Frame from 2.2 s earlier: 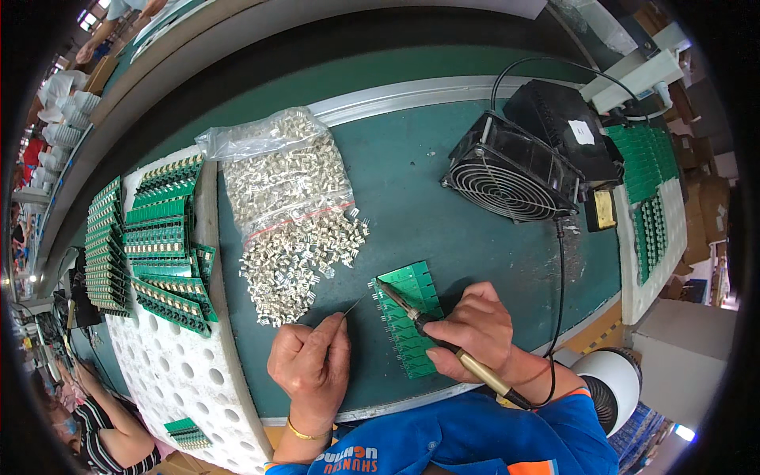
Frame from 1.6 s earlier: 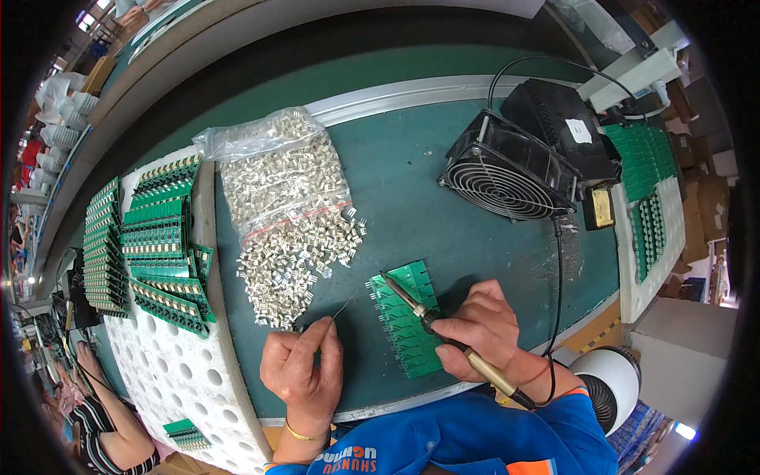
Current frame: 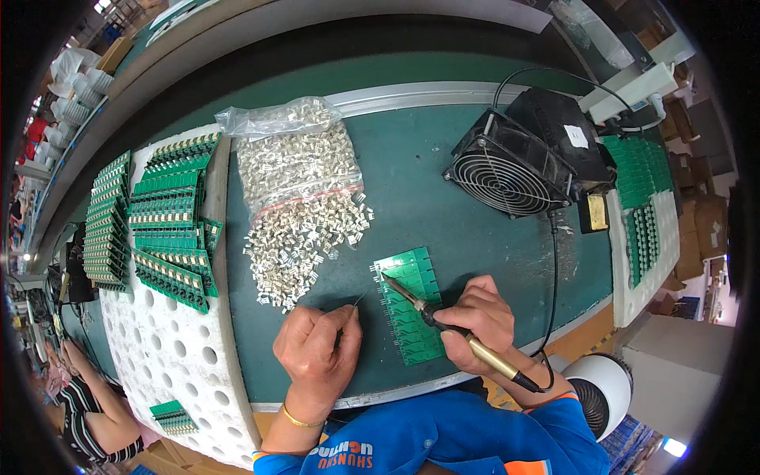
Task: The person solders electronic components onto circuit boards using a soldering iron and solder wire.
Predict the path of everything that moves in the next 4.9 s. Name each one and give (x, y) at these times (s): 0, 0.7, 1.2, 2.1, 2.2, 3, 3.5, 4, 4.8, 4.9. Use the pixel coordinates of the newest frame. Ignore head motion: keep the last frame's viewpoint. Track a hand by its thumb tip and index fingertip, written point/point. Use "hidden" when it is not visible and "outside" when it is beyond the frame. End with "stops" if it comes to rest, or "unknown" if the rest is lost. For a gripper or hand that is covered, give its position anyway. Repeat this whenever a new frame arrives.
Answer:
soldering iron with gold handle: (461, 334) (460, 335) (461, 337) (458, 337) (458, 337) (461, 339) (451, 349) (443, 355) (452, 347) (452, 348)
right hand: (438, 336)/(442, 314) (436, 337)/(441, 316) (437, 342)/(443, 319) (436, 343)/(439, 319) (435, 342)/(439, 318) (436, 340)/(440, 322) (426, 355)/(434, 327) (415, 366)/(430, 334) (427, 354)/(437, 328) (427, 356)/(436, 329)

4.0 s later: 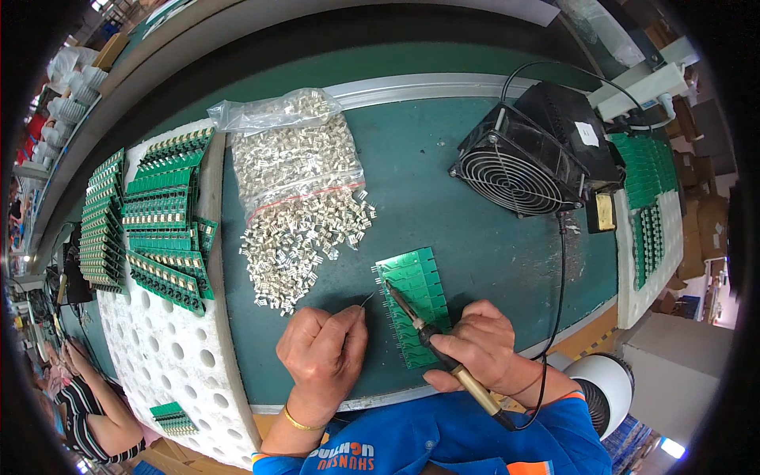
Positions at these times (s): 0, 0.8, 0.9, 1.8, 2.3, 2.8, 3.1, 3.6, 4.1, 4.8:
soldering iron with gold handle: (446, 359) (456, 351) (456, 352) (472, 339) (476, 344) (473, 341) (473, 340) (472, 340) (471, 342) (466, 346)
thin solder wire: (365, 302) (362, 301) (361, 302) (348, 306) (359, 315) (363, 313) stops
left hand: (357, 315)/(355, 311) (351, 315)/(349, 309) (350, 315)/(349, 310) (340, 317)/(330, 326) (356, 322)/(353, 326) (360, 320)/(357, 324) stops
right hand: (418, 369)/(434, 338) (430, 359)/(441, 332) (430, 360)/(440, 333) (442, 358)/(456, 327) (451, 341)/(460, 321) (448, 335)/(456, 319) (447, 334)/(456, 318) (449, 336)/(454, 318) (446, 338)/(455, 321) (444, 346)/(453, 328)

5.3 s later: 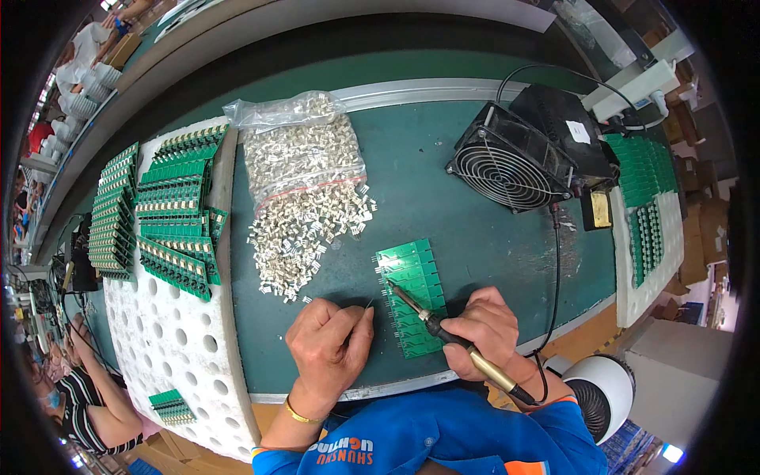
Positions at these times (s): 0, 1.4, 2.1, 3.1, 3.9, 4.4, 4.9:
soldering iron with gold handle: (458, 343) (462, 347) (472, 333) (473, 339) (470, 338) (469, 339) (464, 342)
thin solder wire: hidden (365, 303) (349, 310) (362, 304) (365, 303) stops
right hand: (436, 346)/(446, 323) (439, 357)/(449, 327) (454, 362)/(457, 327) (450, 332)/(455, 324) (445, 332)/(450, 323) stops

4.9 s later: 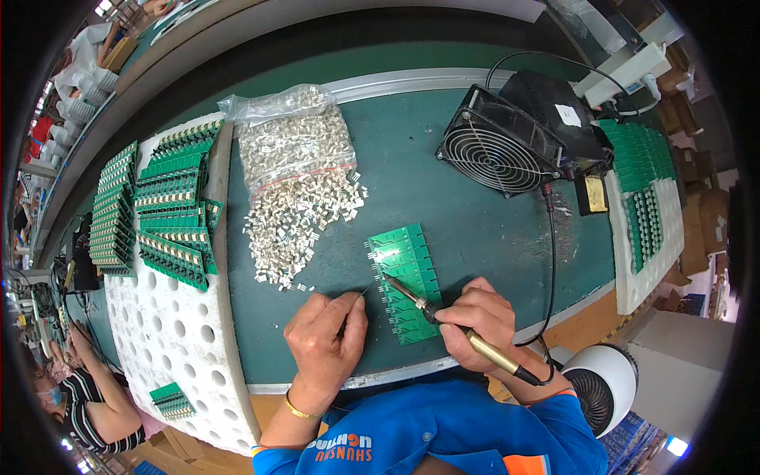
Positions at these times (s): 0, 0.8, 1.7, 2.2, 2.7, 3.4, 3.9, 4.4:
soldering iron with gold handle: (460, 328) (453, 344) (449, 349) (451, 350) (449, 350) (447, 351) (454, 348) (457, 333)
right hand: (436, 321)/(441, 314) (425, 350)/(437, 326) (422, 360)/(434, 328) (422, 362)/(434, 332) (423, 361)/(434, 332) (421, 362)/(432, 332) (430, 359)/(439, 332) (432, 338)/(442, 318)

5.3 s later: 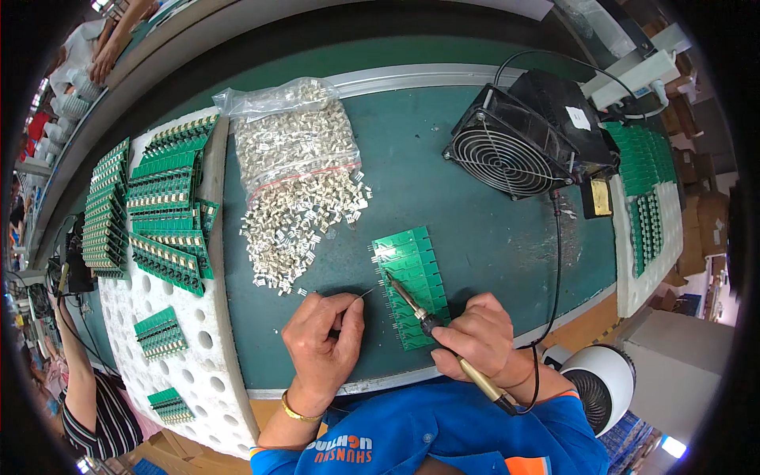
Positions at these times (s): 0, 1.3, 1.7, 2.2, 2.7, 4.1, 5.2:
soldering iron with gold handle: (450, 349) (477, 344) (474, 344) (473, 343) (475, 339) (457, 363) (456, 365)
thin solder wire: (363, 294) (370, 305) (371, 305) (374, 307) (375, 307) stops
left hand: (356, 302)/(355, 301) (361, 314)/(360, 313) (365, 316)/(363, 312) (367, 318)/(366, 313) (368, 318)/(366, 313) stops
right hand: (427, 348)/(434, 331) (454, 336)/(461, 327) (451, 338)/(458, 328) (453, 338)/(458, 325) (458, 329)/(459, 321) (429, 373)/(445, 344) (431, 378)/(445, 348)

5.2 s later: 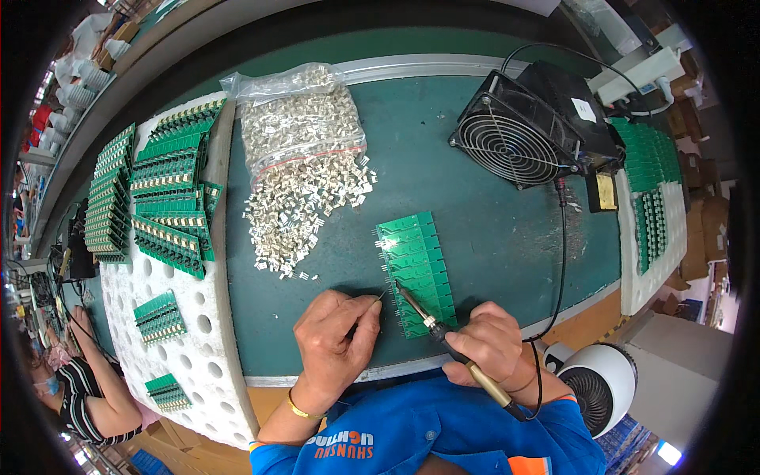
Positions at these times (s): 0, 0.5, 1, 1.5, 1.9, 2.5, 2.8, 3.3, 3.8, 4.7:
soldering iron with gold handle: (458, 355) (466, 352) (476, 346) (475, 344) (475, 343) (473, 344) (472, 343) (472, 345) (463, 359) (458, 365)
left hand: (372, 307)/(374, 301) (367, 304)/(366, 301) (362, 310)/(359, 315) (370, 309)/(368, 313) (371, 310)/(369, 315) stops
right hand: (432, 368)/(447, 337) (441, 369)/(454, 336) (447, 357)/(460, 329) (451, 336)/(457, 330) (451, 334)/(456, 331) (451, 335)/(455, 331) (451, 335)/(455, 331) (449, 337)/(455, 331) (435, 365)/(448, 341) (430, 373)/(445, 349)

